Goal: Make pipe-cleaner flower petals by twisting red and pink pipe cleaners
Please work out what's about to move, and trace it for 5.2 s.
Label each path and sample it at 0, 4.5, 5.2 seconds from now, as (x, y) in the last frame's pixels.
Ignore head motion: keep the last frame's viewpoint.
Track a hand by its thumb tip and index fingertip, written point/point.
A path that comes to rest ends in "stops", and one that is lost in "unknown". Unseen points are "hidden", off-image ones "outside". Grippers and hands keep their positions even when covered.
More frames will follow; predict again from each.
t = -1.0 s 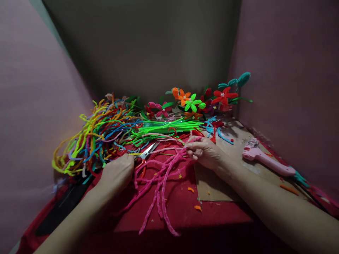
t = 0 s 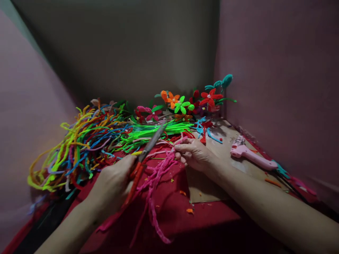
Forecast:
scissors with yellow and red handles: (141, 157) (156, 175) (156, 177)
pink pipe cleaner: (151, 189) (217, 223) (219, 226)
left hand: (142, 170)/(138, 172) (142, 177)/(143, 181) (142, 177)/(144, 179)
right hand: (175, 148)/(176, 147) (179, 165)/(181, 159) (179, 168)/(181, 165)

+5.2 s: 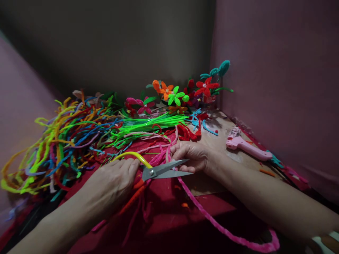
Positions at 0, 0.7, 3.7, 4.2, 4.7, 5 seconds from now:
scissors with yellow and red handles: (149, 174) hidden hidden hidden (156, 176) (154, 175)
pink pipe cleaner: (215, 222) (214, 220) (187, 136) (207, 151) stops
right hand: (173, 164)/(175, 160) (173, 163)/(174, 161) (178, 138)/(182, 138) (191, 153)/(198, 151) (189, 153)/(197, 152) (187, 153)/(195, 152)

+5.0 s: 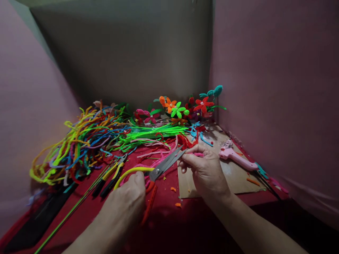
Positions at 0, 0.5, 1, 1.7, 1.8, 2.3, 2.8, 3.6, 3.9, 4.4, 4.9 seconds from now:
scissors with yellow and red handles: (155, 174) (120, 153) (123, 159) stops
pink pipe cleaner: (195, 155) (156, 148) (149, 139) (170, 142) (173, 140) (169, 139) (163, 132) (157, 142) (157, 145) (154, 148) (152, 146)
left hand: (136, 187)/(142, 188) (121, 163)/(115, 169) (120, 167)/(116, 167) (166, 148)/(167, 156) (161, 148)/(162, 157) (150, 149)/(148, 156) (141, 142)/(140, 144) (144, 131)/(144, 133) (159, 133)/(159, 129) (151, 132)/(153, 136) (146, 130)/(148, 133)
right hand: (182, 156)/(187, 155) (182, 145)/(185, 143) (182, 128)/(184, 125) (180, 123)/(184, 125) (188, 119)/(193, 121) (199, 112)/(199, 116) (195, 119)/(193, 118) (167, 141)/(165, 142) (162, 150)/(161, 153) (158, 157)/(160, 163) (157, 156)/(159, 162)

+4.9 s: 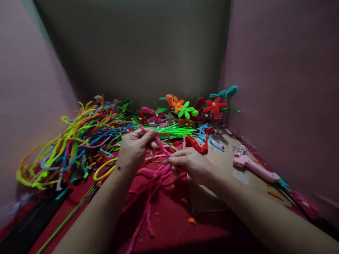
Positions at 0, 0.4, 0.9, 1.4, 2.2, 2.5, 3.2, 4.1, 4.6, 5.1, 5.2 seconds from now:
pink pipe cleaner: (163, 149) (167, 138) (165, 138) (169, 139) (166, 139) (163, 140) (164, 140) (163, 141) (165, 142) stops
left hand: (156, 131)/(158, 133) (173, 143)/(172, 149) (172, 142)/(166, 146) (173, 143)/(170, 147) (175, 145)/(170, 154) (170, 141)/(165, 150) (171, 141)/(165, 149) (170, 140)/(165, 148) (169, 140)/(165, 147) (171, 141)/(166, 146) (174, 144)/(168, 145)
right hand: (168, 161)/(171, 168) (171, 154)/(174, 160) (173, 152)/(173, 160) (174, 151)/(173, 158) (172, 157)/(167, 163) (169, 158)/(168, 164) (172, 152)/(171, 154) (172, 154)/(170, 158) (171, 160)/(170, 160) (172, 156)/(171, 160) (174, 152)/(173, 156)

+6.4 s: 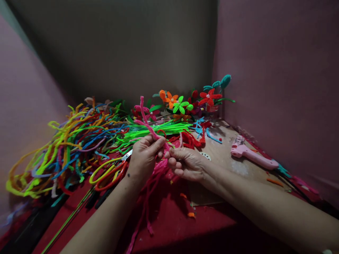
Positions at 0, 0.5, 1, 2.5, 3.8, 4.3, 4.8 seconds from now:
pink pipe cleaner: (157, 138) (159, 138) (156, 138) (162, 139) (159, 137) (179, 133) (177, 133)
left hand: (166, 139)/(164, 143) (169, 141)/(167, 148) (165, 139)/(157, 149) (171, 144)/(166, 151) (167, 139)/(161, 147) (180, 151)/(176, 159) (180, 152)/(174, 162)
right hand: (167, 150)/(167, 155) (169, 146)/(171, 153) (165, 152)/(168, 161) (169, 153)/(171, 160) (166, 158)/(166, 162) (177, 137)/(176, 137) (176, 141)/(176, 142)

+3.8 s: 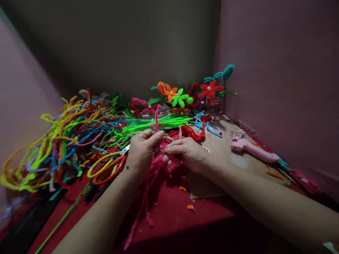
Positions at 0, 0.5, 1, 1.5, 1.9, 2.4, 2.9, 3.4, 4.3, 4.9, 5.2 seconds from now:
pink pipe cleaner: (158, 130) (178, 126) (177, 126) (167, 131) (166, 131) (166, 135) (166, 136) (173, 140) (166, 131) (163, 149) (163, 143)
left hand: (165, 132)/(160, 141) (179, 145)/(176, 153) (180, 145)/(173, 155) (169, 136)/(167, 135) (170, 138)/(167, 136) (170, 144)/(172, 146) (168, 144)/(169, 148) (164, 149)/(169, 150) (147, 129)/(146, 125) (169, 153)/(167, 155) (169, 149)/(161, 155)
right hand: (164, 151)/(165, 156) (177, 130)/(175, 130) (175, 134)/(176, 136) (171, 145)/(174, 148) (172, 143)/(174, 146) (169, 148)/(175, 152) (171, 150)/(173, 150) (172, 149)/(173, 152) (171, 140)/(170, 144) (168, 154)/(171, 158) (173, 150)/(171, 157)

